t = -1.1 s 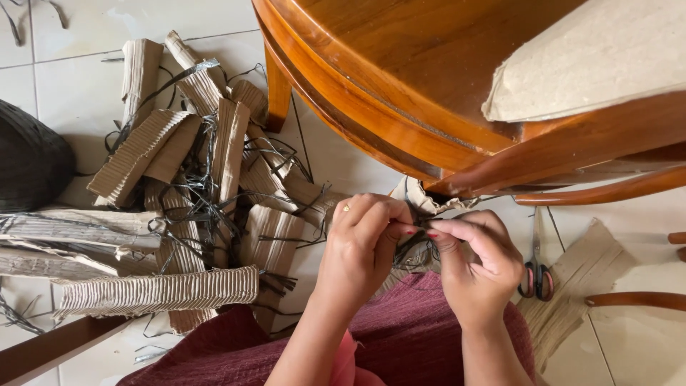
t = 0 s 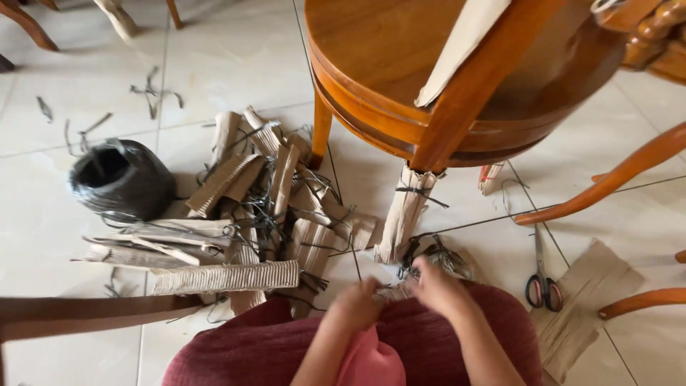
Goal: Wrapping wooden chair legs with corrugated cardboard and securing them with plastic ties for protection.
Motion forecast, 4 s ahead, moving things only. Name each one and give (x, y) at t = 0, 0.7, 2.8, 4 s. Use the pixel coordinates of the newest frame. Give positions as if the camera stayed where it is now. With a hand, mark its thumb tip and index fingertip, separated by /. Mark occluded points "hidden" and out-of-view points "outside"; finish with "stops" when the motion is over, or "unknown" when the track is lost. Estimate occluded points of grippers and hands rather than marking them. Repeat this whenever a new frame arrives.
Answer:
black plastic tie: hidden hidden (346, 238) (322, 357)
left hand: (385, 302)/(374, 286) (389, 333)/(383, 333) unknown
right hand: (408, 282)/(417, 266) outside/(398, 377) (357, 243)/(357, 242) outside

